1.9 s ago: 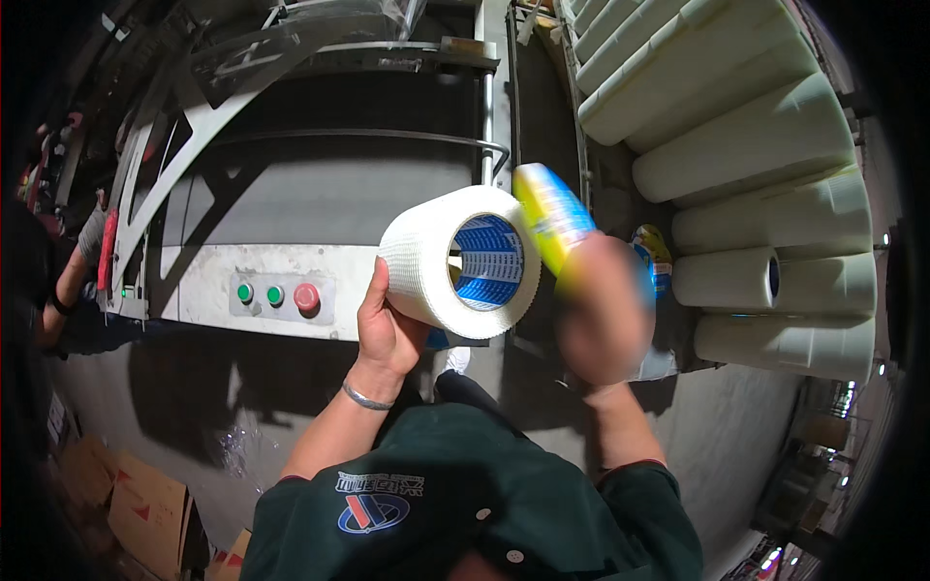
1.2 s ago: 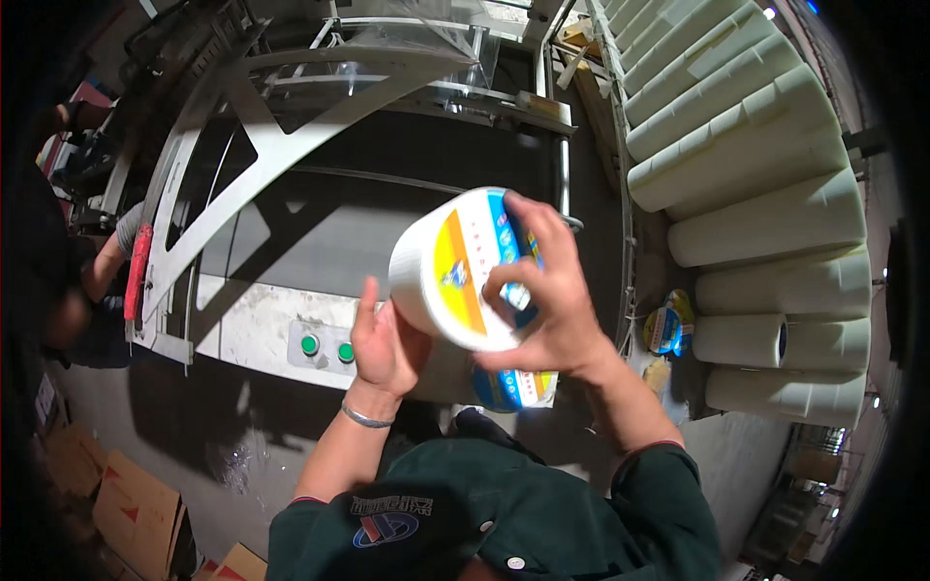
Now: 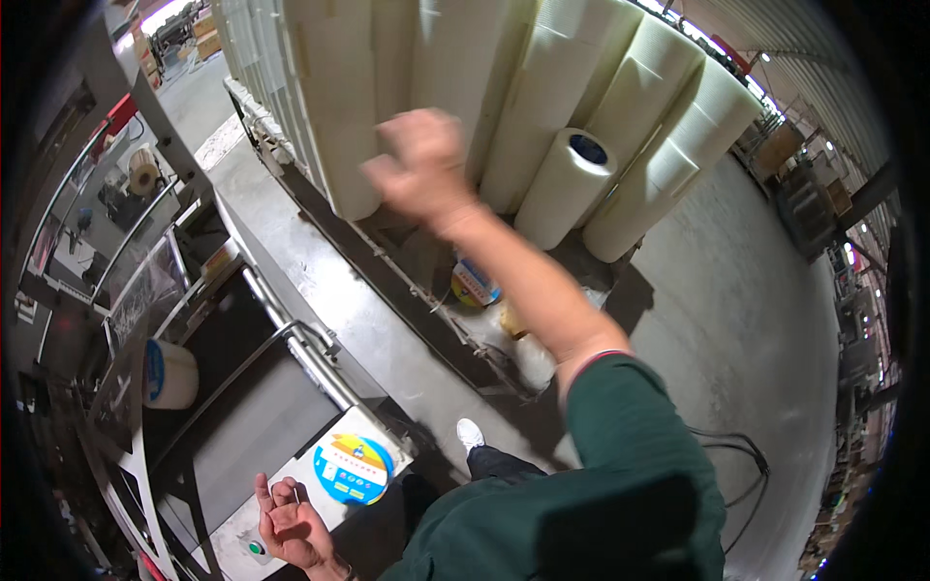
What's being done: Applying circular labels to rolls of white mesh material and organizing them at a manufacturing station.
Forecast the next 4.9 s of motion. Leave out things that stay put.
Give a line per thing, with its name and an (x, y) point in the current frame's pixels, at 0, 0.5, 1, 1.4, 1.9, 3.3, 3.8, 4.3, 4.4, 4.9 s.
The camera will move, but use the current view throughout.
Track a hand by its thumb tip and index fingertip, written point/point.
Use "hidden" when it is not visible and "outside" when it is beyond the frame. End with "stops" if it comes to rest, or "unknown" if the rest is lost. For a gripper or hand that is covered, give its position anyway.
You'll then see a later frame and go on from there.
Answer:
white mesh tape roll: (581, 163) (547, 276) (405, 457) (385, 499) (349, 452) (167, 349) (201, 357) stops
round blue and yellow label: hidden hidden (477, 284) (466, 284) (325, 463) (142, 349) (185, 354) (185, 354) (185, 354) hidden
white mesh tape roll: hidden (562, 195) (562, 195) (562, 195) (562, 195) (562, 195) (562, 195) (531, 271) (525, 367) (440, 444)
left hand: (255, 513)/(253, 470) (501, 366)/(454, 312) (336, 476)/(364, 449) (303, 527)/(327, 500) (295, 500)/(310, 465) (206, 546)/(208, 514) (260, 508)/(268, 473) (461, 371)/(429, 343) (488, 373)/(460, 338) (369, 464)/(385, 436)
right hand: (371, 173)/(384, 137) (577, 241)/(562, 233) (484, 315)/(479, 288) (490, 294)/(464, 278) (382, 459)/(346, 459) (162, 360)/(173, 320) (417, 194)/(431, 174) (549, 241)/(539, 247) (530, 306)/(514, 312) (514, 282)/(510, 272)

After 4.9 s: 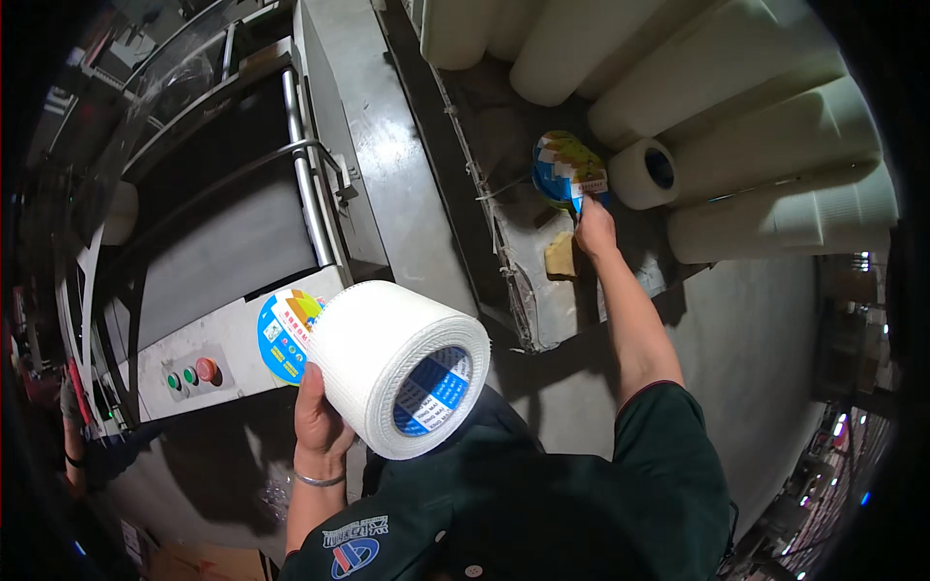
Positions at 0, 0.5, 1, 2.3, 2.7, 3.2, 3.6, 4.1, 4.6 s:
white mesh tape roll: (400, 369) (372, 371) (236, 340) (115, 145) (190, 113) (190, 113) (190, 113) (190, 113) hidden
round blue and yellow label: (575, 186) (572, 180) (160, 381) (125, 122) (174, 100) (174, 100) (174, 100) hidden hidden
white mesh tape roll: (642, 173) (642, 173) (642, 173) (642, 173) (644, 173) (568, 320) (460, 338) (385, 350) (234, 338)
round blue and yellow label: hidden hidden hidden hidden hidden hidden (592, 184) (577, 185) (201, 347)
left hand: (294, 361)/(335, 329) (261, 359)/(301, 331) (183, 353)/(221, 317) (110, 362)/(132, 315) (191, 351)/(225, 318) (537, 288)/(522, 231) (364, 314)/(416, 295) (275, 342)/(319, 313) (177, 355)/(218, 317)
right hand: (580, 215)/(581, 202) (582, 202)/(582, 192) (259, 408)/(213, 397) (153, 128)/(182, 91) (627, 160)/(654, 156) (640, 276)/(601, 258) (584, 213)/(587, 196) (579, 210)/(580, 201) (239, 414)/(202, 383)

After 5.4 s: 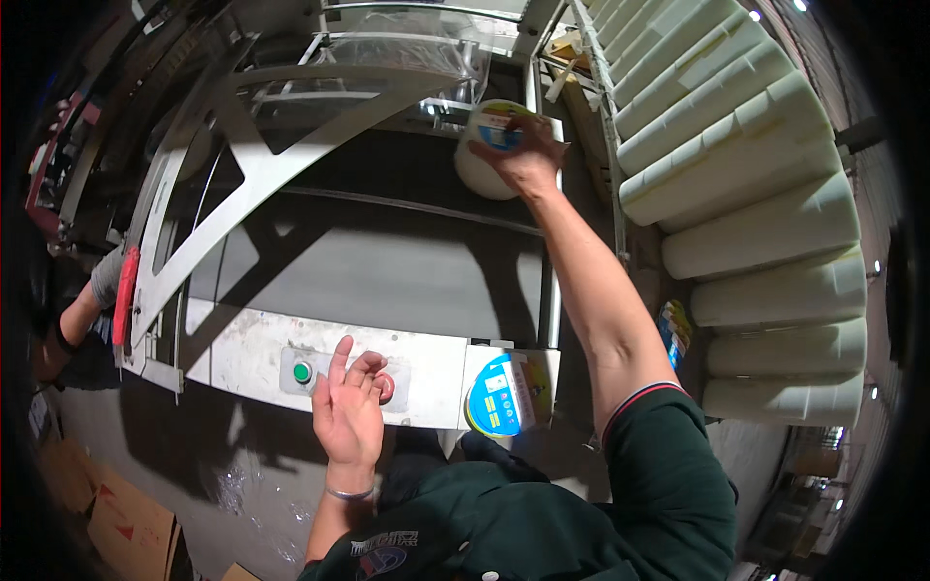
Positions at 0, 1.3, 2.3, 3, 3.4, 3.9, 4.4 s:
white mesh tape roll: (497, 151) (774, 342) (774, 342) hidden hidden hidden hidden
round blue and yellow label: (504, 128) (784, 337) hidden hidden hidden hidden hidden
white mesh tape roll: (840, 399) (841, 426) (602, 398) (548, 372) (525, 152) (505, 171) (505, 171)
round blue and yellow label: hidden hidden (716, 349) (579, 379) (533, 131) (482, 141) (482, 141)
left hand: (309, 374)/(349, 339) (732, 438)/(729, 410) (569, 394)/(598, 387) (458, 363)/(518, 335) (327, 362)/(376, 320) (420, 376)/(460, 325) (696, 413)/(700, 391)
right hand: (466, 152)/(508, 126) (852, 441)/(853, 426) (717, 366)/(722, 354) (579, 435)/(590, 392) (504, 158)/(532, 133) (569, 156)/(577, 124) (843, 390)/(842, 405)

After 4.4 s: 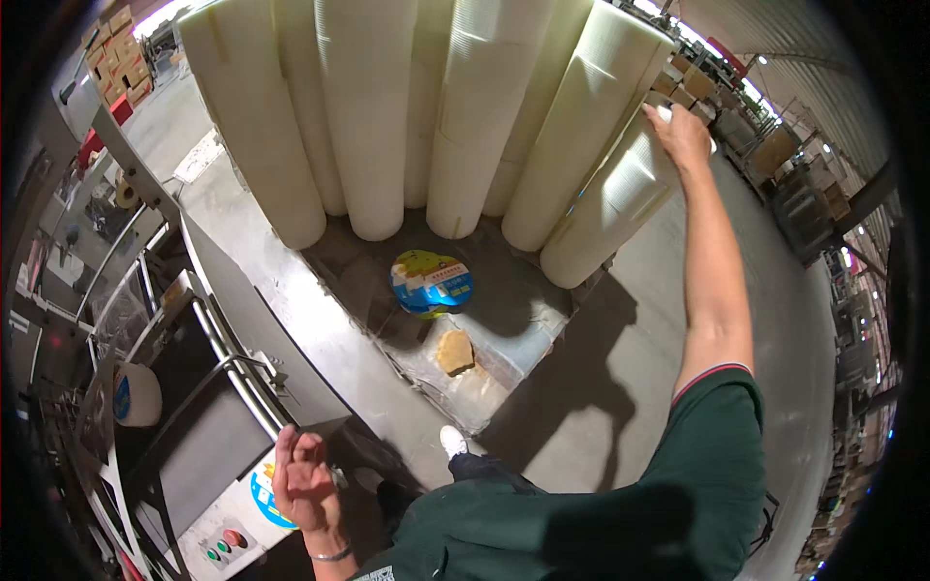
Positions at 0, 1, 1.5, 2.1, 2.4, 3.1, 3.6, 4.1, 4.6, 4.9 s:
white mesh tape roll: (666, 138) (341, 486) (302, 490) (273, 459) (248, 466) (140, 357) (138, 357) (126, 392) stops
round blue and yellow label: hidden hidden (411, 288) (263, 439) (235, 461) (136, 335) (129, 345) (112, 387) stops
white mesh tape roll: hidden (596, 207) (596, 207) (596, 207) (596, 207) (596, 207) (596, 207) (628, 184) (464, 402) (321, 493)
left hand: (269, 463)/(283, 426) (256, 514)/(281, 476) (228, 528)/(247, 495) (211, 501)/(232, 464) (189, 514)/(207, 476) (145, 533)/(149, 505) (148, 531)/(150, 504) (220, 463)/(233, 437) (406, 421)/(381, 363) (251, 526)/(263, 495)
right hand: (639, 102)/(668, 114) (435, 338)/(431, 326) (432, 319)/(430, 312) (270, 485)/(230, 482) (245, 520)/(202, 510) (123, 395)/(118, 361) (101, 377)/(107, 350) (599, 145)/(626, 154) (454, 322)/(455, 351) (286, 372)/(290, 357)

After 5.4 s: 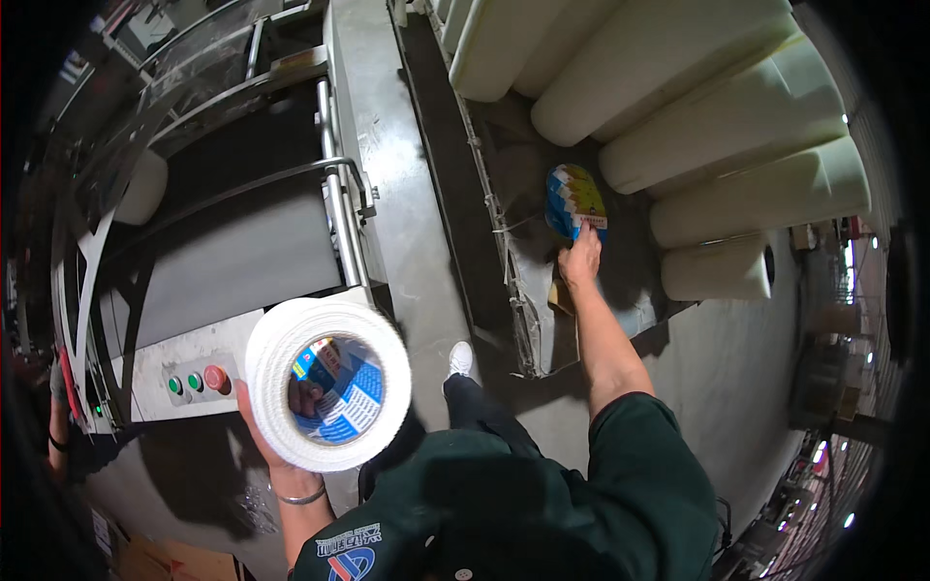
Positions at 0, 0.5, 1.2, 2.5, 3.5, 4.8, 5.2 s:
white mesh tape roll: (328, 382) (493, 330) (298, 311) (87, 201) stops
round blue and yellow label: (584, 212) (615, 231) (200, 365) (64, 196) stops
white mesh tape roll: (748, 269) (748, 269) (748, 269) (748, 269) (496, 287) (437, 311) (422, 329)
left hand: (224, 380)/(274, 366) (392, 310)/(437, 295) (241, 301)/(302, 271) (173, 337)/(208, 293) (324, 508)/(330, 361) (213, 509)/(226, 425) (208, 500)/(227, 410)
right hand: (571, 244)/(580, 227) (599, 255)/(600, 241) (339, 397)/(304, 337) (570, 63)/(587, 55) (539, 328)/(464, 327) (287, 299)/(247, 342) unknown

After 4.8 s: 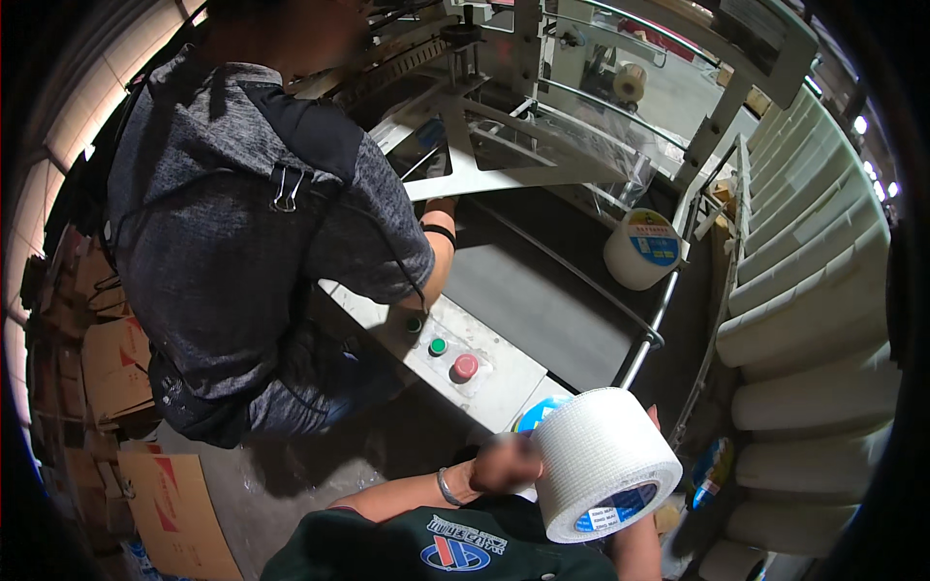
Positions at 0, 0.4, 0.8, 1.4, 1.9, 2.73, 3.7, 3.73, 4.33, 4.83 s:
white mesh tape roll: (604, 465) (590, 466) (584, 457) (578, 461) (571, 461) (548, 461) (592, 438) stops
left hand: (531, 468)/(570, 432) (513, 457)/(546, 420) (513, 460)/(547, 421) (509, 462)/(543, 423) (498, 458)/(532, 424) (469, 455)/(516, 427) (496, 459)/(541, 428) (496, 459)/(541, 428) (494, 453)/(535, 429) (491, 450)/(534, 427)

